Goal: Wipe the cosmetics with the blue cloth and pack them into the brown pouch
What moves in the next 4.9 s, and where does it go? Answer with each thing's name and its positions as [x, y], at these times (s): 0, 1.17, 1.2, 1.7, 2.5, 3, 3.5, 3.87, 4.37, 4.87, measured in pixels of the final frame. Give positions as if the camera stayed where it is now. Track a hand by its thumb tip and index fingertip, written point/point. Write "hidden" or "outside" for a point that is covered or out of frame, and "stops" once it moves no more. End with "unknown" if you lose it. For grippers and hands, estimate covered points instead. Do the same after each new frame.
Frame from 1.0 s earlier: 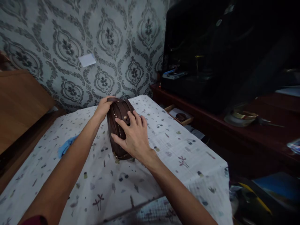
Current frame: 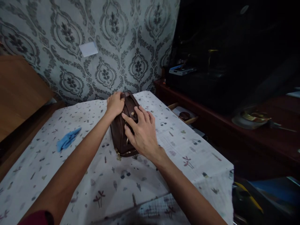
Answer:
right hand: [126, 124]/[123, 115] [130, 124]/[126, 115] [129, 124]/[126, 115] [120, 129]/[123, 115] [119, 130]/[122, 115] stops

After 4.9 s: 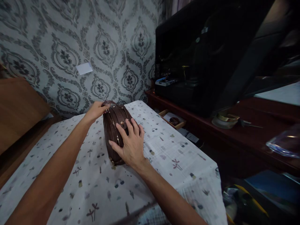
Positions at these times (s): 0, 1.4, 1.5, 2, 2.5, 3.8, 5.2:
right hand: [110, 140]/[116, 124] [127, 132]/[127, 122] [124, 133]/[127, 122] [118, 138]/[120, 125] [118, 138]/[120, 125] [119, 138]/[126, 123] [119, 138]/[125, 125]

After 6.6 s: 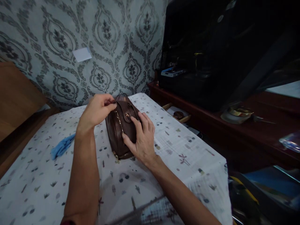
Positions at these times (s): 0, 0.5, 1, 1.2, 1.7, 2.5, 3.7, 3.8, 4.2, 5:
left hand: [116, 106]/[114, 106] [131, 106]/[131, 105] [128, 100]/[125, 105] [132, 101]/[127, 106] [128, 106]/[124, 107] [118, 109]/[111, 114] [127, 109]/[122, 111] [132, 108]/[127, 110] [134, 104]/[130, 110] [137, 107]/[130, 112]
right hand: [124, 132]/[130, 118] [125, 133]/[130, 118] [127, 130]/[132, 118] [127, 130]/[132, 118] [128, 132]/[130, 119] [125, 134]/[125, 122] [129, 138]/[130, 126] [133, 140]/[132, 129] [135, 141]/[133, 129] [135, 142]/[135, 130]

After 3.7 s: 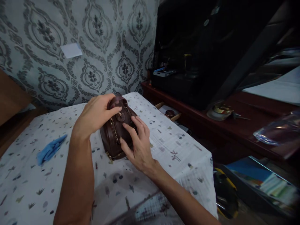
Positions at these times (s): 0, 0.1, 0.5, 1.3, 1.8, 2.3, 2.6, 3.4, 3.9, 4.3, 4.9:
left hand: [120, 108]/[115, 110] [125, 107]/[120, 109] [127, 103]/[123, 109] [130, 106]/[123, 111] [116, 108]/[111, 110] [112, 115]/[109, 121] [113, 118]/[110, 124] [129, 110]/[125, 112] [132, 112]/[128, 117] [125, 117]/[123, 111] [114, 124]/[110, 128]
right hand: [123, 137]/[123, 125] [126, 139]/[125, 128] [128, 140]/[126, 129] [129, 141]/[128, 129] [124, 142]/[129, 129] [122, 142]/[128, 128] [122, 142]/[129, 129] [131, 136]/[140, 123] [130, 136]/[139, 122] [129, 137]/[139, 122] [125, 140]/[139, 121]

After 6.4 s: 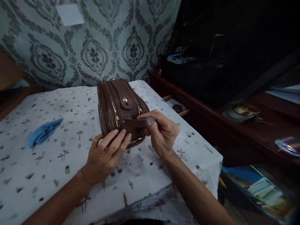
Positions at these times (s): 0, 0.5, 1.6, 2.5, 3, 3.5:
left hand: [120, 145]/[131, 136] [118, 140]/[125, 130] [117, 123]/[113, 128] [138, 122]/[145, 114] [139, 115]/[136, 120] [142, 114]/[137, 121]
right hand: [149, 117]/[138, 119] [136, 124]/[151, 104] [125, 134]/[149, 105] [131, 130]/[146, 104] [138, 131]/[145, 105] [134, 127]/[144, 103]

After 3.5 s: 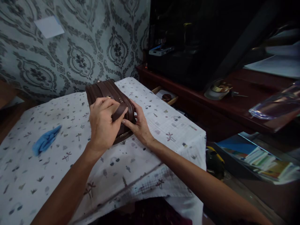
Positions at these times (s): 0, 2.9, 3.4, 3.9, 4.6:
brown leather pouch: [111, 111] hidden hidden [105, 112] [107, 106]

